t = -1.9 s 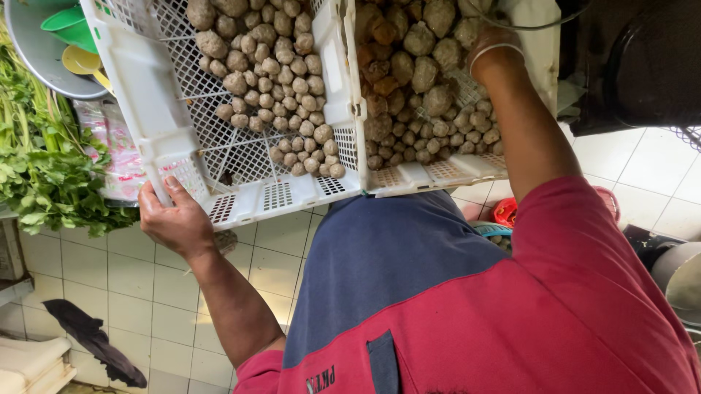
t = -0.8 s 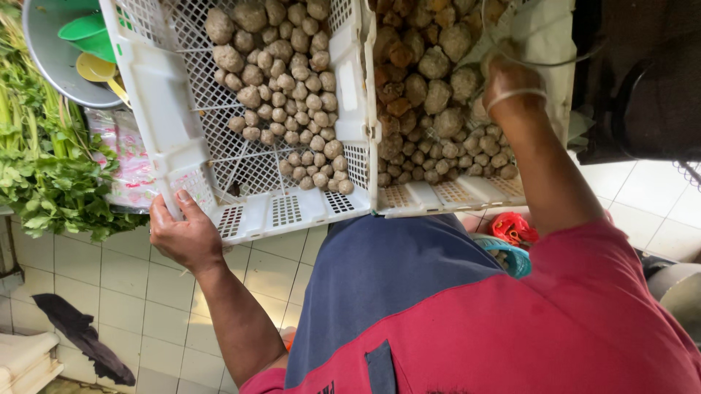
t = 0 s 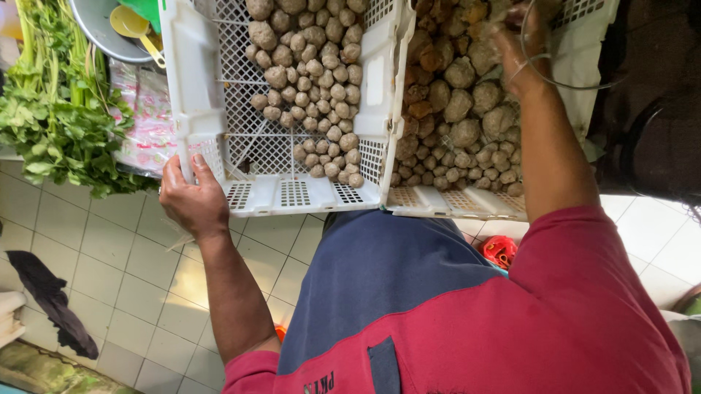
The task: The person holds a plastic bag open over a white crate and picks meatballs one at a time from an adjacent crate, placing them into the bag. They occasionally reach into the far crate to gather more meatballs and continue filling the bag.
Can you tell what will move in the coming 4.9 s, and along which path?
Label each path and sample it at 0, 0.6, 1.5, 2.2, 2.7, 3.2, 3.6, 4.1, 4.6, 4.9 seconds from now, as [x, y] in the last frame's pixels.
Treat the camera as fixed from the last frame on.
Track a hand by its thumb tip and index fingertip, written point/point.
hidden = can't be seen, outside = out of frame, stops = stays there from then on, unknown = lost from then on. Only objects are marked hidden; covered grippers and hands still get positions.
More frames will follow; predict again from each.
white plastic crate of small meatballs: [283, 88] [307, 130] [331, 152] [324, 204] [320, 224] [356, 205] [365, 213] [334, 284] [350, 297] [389, 274]
left hand: [195, 155]/[182, 153] [215, 192]/[205, 192] [226, 203]/[213, 204] [223, 244]/[214, 243] [224, 252]/[213, 251] [246, 237]/[234, 238] [263, 231]/[253, 232] [237, 277]/[231, 276] [235, 290]/[227, 290] [249, 267]/[234, 264]
right hand: [496, 24]/outside [527, 93]/[531, 69] [541, 92]/[550, 63] [450, 155]/[459, 128] [487, 145]/[504, 117] [504, 78]/[523, 63] [526, 89]/[545, 64] [541, 169]/[550, 151] [567, 150]/[589, 146] [533, 143]/[543, 126]

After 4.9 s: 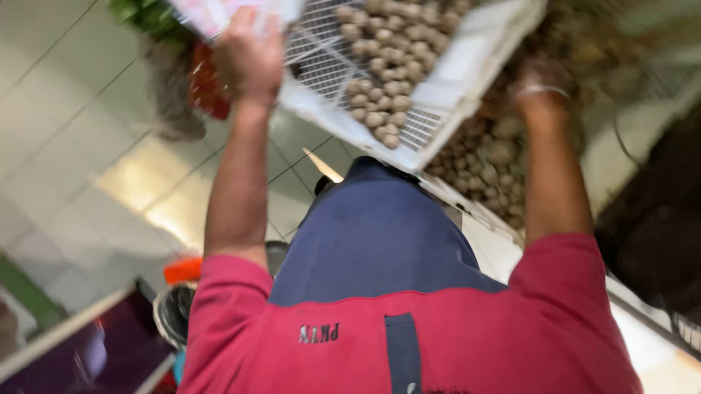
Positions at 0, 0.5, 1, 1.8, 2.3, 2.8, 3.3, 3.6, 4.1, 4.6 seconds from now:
white plastic crate of small meatballs: [389, 60] outside outside outside outside outside outside outside outside outside
left hand: [273, 16]/[259, 12] outside [278, 162]/[265, 152] [206, 231]/[214, 243] [177, 101]/[184, 95] outside outside outside outside outside
right hand: [516, 88]/[528, 80] [535, 74]/[545, 48] [451, 155]/[461, 145] [416, 148]/[427, 147] [401, 150]/[417, 140] [518, 103]/[543, 86] [548, 127]/[565, 98] [559, 78]/[572, 62] [522, 74]/[548, 47] [561, 36]/[568, 15]

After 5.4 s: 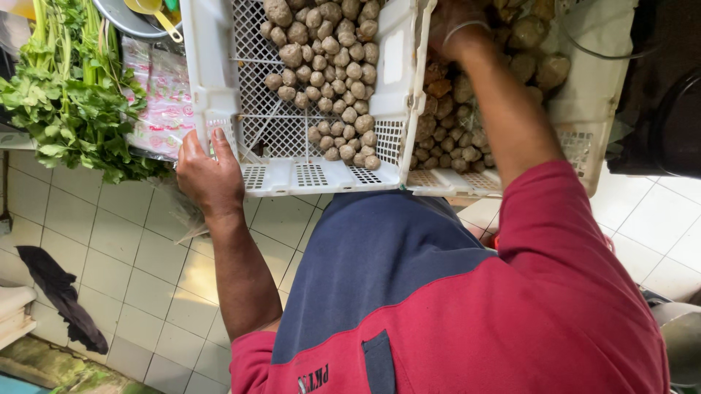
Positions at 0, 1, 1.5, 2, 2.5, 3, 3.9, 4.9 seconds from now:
white plastic crate of small meatballs: [305, 71] [302, 72] [306, 78] [305, 72] [302, 66] [303, 63] [272, 66] [265, 66]
left hand: [216, 129]/[202, 130] [219, 129]/[199, 128] [217, 124]/[204, 123] [220, 123]/[202, 122] [215, 123]/[204, 126] [212, 123]/[199, 125] [197, 139]/[143, 107] [187, 138]/[179, 128]

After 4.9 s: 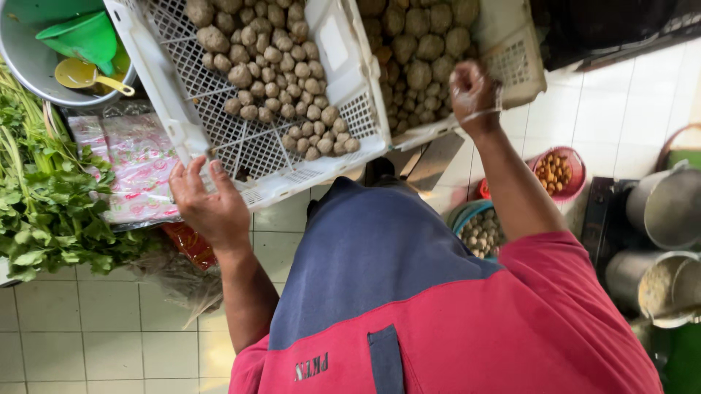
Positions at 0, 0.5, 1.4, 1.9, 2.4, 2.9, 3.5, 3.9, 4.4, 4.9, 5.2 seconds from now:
white plastic crate of small meatballs: [257, 77] [296, 83] [314, 112] [314, 115] [309, 38] [309, 38] [283, 53] [295, 44] [346, 71] [339, 43] [326, 22]
left hand: [215, 161]/[202, 157] [242, 153]/[231, 147] [242, 157]/[241, 154] [241, 153]/[240, 150] unknown
right hand: [450, 73]/[455, 66] [486, 29]/[475, 16] [495, 8]/outside [449, 106]/[430, 79] [452, 90]/[430, 65] [426, 68]/[428, 48] [391, 99]/[399, 84] [396, 87]/[399, 67] [412, 55]/[413, 45] [414, 58]/[416, 51] [417, 52]/[417, 43]

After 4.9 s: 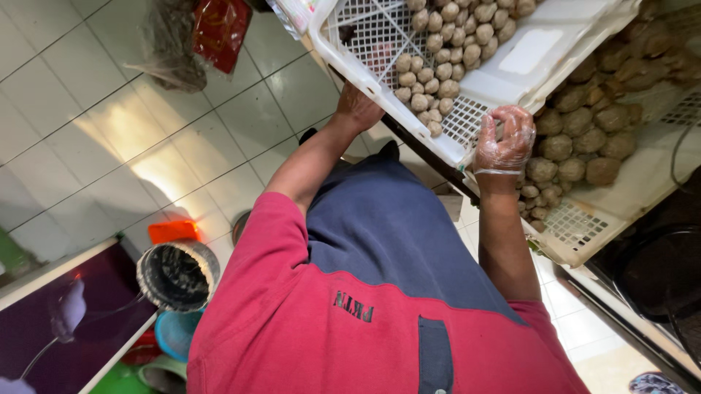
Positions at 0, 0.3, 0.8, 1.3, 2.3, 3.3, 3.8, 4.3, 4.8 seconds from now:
white plastic crate of small meatballs: [466, 44] [482, 20] outside stops
pack of pink-printed plastic bags: [290, 11] [290, 11] [290, 11] [290, 11] outside outside outside outside outside
left hand: [389, 91]/[388, 80] [382, 93]/[382, 81] outside outside outside outside outside outside outside
right hand: [485, 121]/[492, 119] [490, 121]/[499, 116] [473, 131]/[492, 123] [469, 130]/[489, 128] [474, 128]/[486, 127] [487, 106]/[507, 100] [332, 64]/[340, 14] outside outside

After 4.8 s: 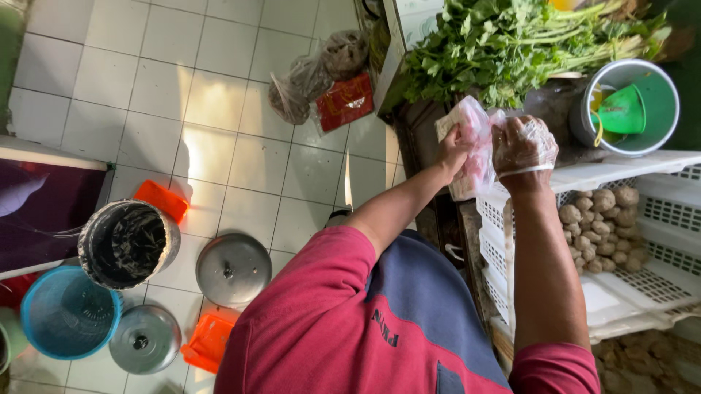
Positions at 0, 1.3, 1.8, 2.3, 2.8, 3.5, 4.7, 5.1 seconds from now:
pack of pink-printed plastic bags: [469, 148] [499, 117] [522, 125] [565, 173] stops
single pink-printed plastic bag: hidden [604, 275] outside [564, 365] [586, 391] outside [485, 304] [474, 300]
left hand: [482, 135]/[470, 111] [475, 126]/[495, 106] [526, 152]/[534, 149] [512, 152]/[523, 132] [513, 291]/[528, 252] [496, 321]/[516, 323] [474, 296]/[484, 300] [485, 279]/[497, 289]
right hand: [497, 127]/[506, 133] outside outside outside outside outside [454, 309]/[465, 310] [507, 371]/[517, 352]

